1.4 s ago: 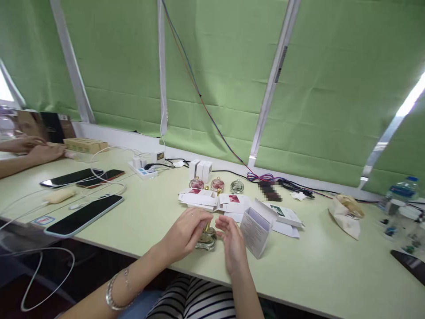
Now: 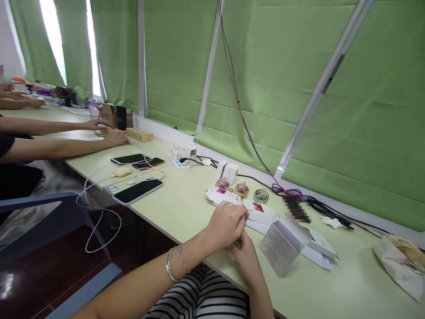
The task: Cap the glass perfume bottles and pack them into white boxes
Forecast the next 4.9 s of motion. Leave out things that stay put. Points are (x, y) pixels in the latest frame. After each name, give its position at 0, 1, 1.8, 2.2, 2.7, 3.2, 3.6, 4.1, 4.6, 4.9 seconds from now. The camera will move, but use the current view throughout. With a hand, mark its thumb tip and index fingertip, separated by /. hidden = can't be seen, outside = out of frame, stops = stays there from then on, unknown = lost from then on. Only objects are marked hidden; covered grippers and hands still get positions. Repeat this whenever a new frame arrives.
round glass perfume bottle with gold cap: (238, 242) (282, 216) (269, 231) (268, 232) (268, 230) hidden hidden hidden hidden hidden
white perfume box with printed text: (281, 248) (272, 245) (261, 245) stops
left hand: (242, 217)/(248, 219) (271, 244)/(276, 209) (262, 244)/(264, 209) (261, 242)/(257, 214) (263, 242)/(262, 230) (263, 239)/(260, 226) (261, 238)/(258, 219) (259, 224)/(262, 221) (260, 226)/(263, 228) (260, 226)/(263, 228)
right hand: (225, 238)/(230, 218) (287, 216)/(294, 210) (268, 232)/(265, 223) (272, 237)/(285, 224) (283, 236)/(276, 235) (282, 237)/(281, 231) (283, 237)/(281, 233) (283, 238)/(280, 236) stops

